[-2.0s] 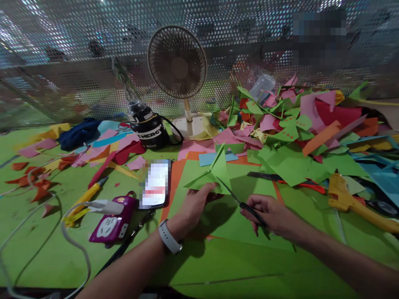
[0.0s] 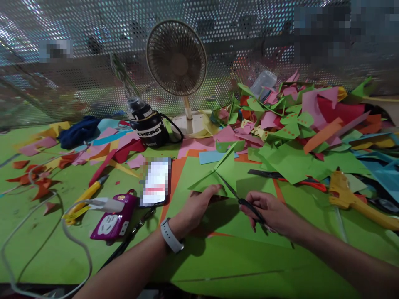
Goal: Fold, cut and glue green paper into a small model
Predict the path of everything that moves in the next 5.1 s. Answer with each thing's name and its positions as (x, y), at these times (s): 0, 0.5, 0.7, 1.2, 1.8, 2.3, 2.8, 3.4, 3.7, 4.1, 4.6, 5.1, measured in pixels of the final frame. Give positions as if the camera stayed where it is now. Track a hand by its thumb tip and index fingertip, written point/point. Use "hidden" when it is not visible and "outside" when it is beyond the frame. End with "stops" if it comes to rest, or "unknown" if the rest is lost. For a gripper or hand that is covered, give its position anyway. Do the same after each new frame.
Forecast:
black scissors: (243, 203) (243, 202) (243, 202) (249, 203) (246, 209) (246, 208) (246, 209) (245, 209) (245, 209) (275, 191) (300, 167) (292, 171)
folded green paper model: (216, 174) (216, 174) (216, 174) (220, 174) (211, 184) (211, 184) (212, 183) (212, 183) (212, 183) (210, 171) (213, 174) (215, 179)
left hand: (219, 187)/(223, 198) (219, 185)/(216, 203) (220, 185)/(219, 203) (188, 152)/(206, 171) (211, 180)/(210, 181) (213, 181)/(211, 184) (213, 181)/(211, 184) (213, 181)/(210, 182) (214, 181)/(210, 182) (206, 170)/(203, 170) (209, 173)/(205, 173) (214, 177)/(209, 177)
right hand: (235, 208)/(246, 212) (235, 208)/(245, 212) (235, 209)/(245, 212) (241, 214)/(254, 211) (238, 223)/(252, 217) (239, 223)/(252, 218) (238, 221)/(251, 216) (239, 224)/(251, 217) (238, 222)/(250, 216) (271, 208)/(279, 203) (302, 175)/(312, 177) (293, 176)/(302, 179)

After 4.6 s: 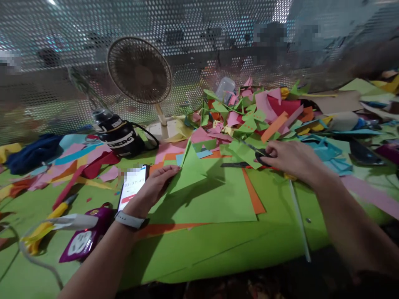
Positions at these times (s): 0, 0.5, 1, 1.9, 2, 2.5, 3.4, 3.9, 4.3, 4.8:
folded green paper model: (188, 171) (189, 175) (190, 184) (206, 191) (205, 192) (206, 191) (206, 189) (204, 187) stops
left hand: (183, 170)/(180, 171) (187, 173)/(184, 174) (189, 181)/(188, 183) (196, 191)/(199, 187) (196, 189)/(198, 187) (195, 188)/(196, 190) (195, 196)/(200, 190) (197, 205)/(205, 200) (201, 204)/(208, 194) (214, 211)/(209, 195)
right hand: (260, 159)/(268, 159) (257, 162)/(264, 164) (257, 156)/(260, 157) (217, 190)/(216, 193) (215, 188)/(216, 190) (211, 186)/(212, 188) (212, 185)/(212, 181) (210, 184)/(210, 178) stops

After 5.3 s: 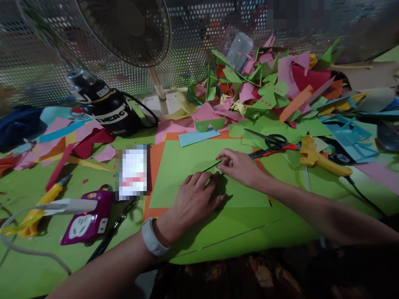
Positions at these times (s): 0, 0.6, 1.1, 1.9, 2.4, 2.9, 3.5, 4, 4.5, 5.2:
folded green paper model: (212, 169) (213, 169) (213, 169) (219, 169) (219, 168) (221, 167) (219, 172) (219, 171) stops
right hand: (219, 167)/(216, 162) (220, 166)/(216, 160) (220, 166)/(217, 162) (241, 137)/(238, 138) (314, 69)/(277, 96) (296, 135)/(281, 126) (233, 201)/(221, 177) (232, 198)/(221, 175) stops

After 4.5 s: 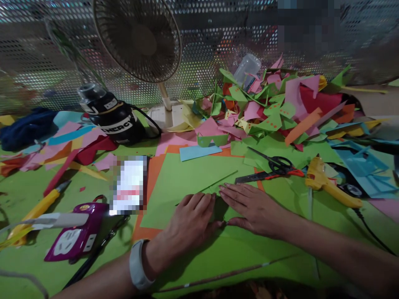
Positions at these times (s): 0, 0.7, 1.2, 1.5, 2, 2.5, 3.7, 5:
folded green paper model: (217, 190) (218, 189) (218, 189) (220, 187) (218, 189) (220, 188) (217, 192) (208, 196)
left hand: (223, 220)/(213, 202) (223, 219)/(217, 195) (222, 218)/(216, 199) (222, 218)/(217, 201) (222, 221)/(213, 206) (223, 221)/(217, 200) (217, 202)/(209, 220) (204, 213)/(205, 190)
right hand: (227, 224)/(220, 197) (226, 223)/(218, 197) (225, 222)/(220, 196) (231, 211)/(232, 190) (215, 199)/(234, 202) (227, 196)/(239, 199) (216, 201)/(234, 201) (211, 199)/(218, 201)

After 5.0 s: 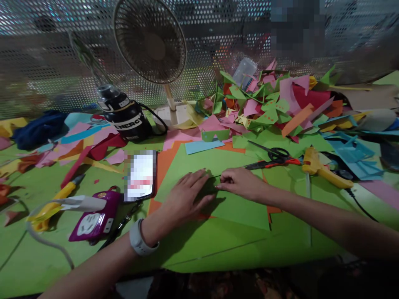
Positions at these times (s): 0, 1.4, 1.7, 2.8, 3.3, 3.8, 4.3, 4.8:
left hand: (212, 198)/(211, 178) (221, 207)/(216, 191) (224, 209)/(219, 184) (228, 212)/(215, 190) (227, 212)/(216, 192) (222, 214)/(213, 195) (221, 189)/(211, 203) (216, 191)/(201, 204)
right hand: (217, 187)/(223, 188) (221, 180)/(217, 177) (227, 174)/(224, 175) (219, 186)/(231, 189) (217, 187)/(231, 188) stops

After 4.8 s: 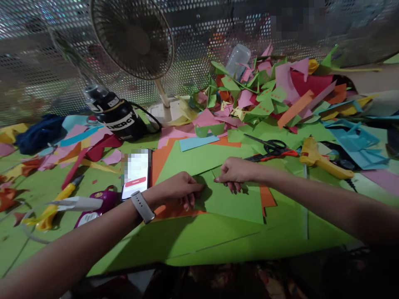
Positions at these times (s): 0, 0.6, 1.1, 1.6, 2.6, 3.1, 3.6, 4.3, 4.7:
folded green paper model: (208, 177) (210, 174) (210, 174) (212, 172) (200, 166) (211, 174) (204, 182) (216, 190) (216, 190)
left hand: (210, 187)/(195, 200) (226, 212)/(218, 184) (228, 216)/(218, 186) (224, 211)/(217, 186) (213, 168)/(212, 164) (204, 170)/(204, 163) (212, 175)/(205, 179) (213, 202)/(219, 190) (213, 209)/(218, 191)
right hand: (209, 185)/(226, 183) (209, 183)/(227, 184) (210, 171)/(221, 169) (218, 166)/(218, 165) (212, 157)/(222, 166) (218, 171)/(226, 173) (225, 178)/(215, 180) (224, 178)/(221, 180) (220, 176)/(221, 178)

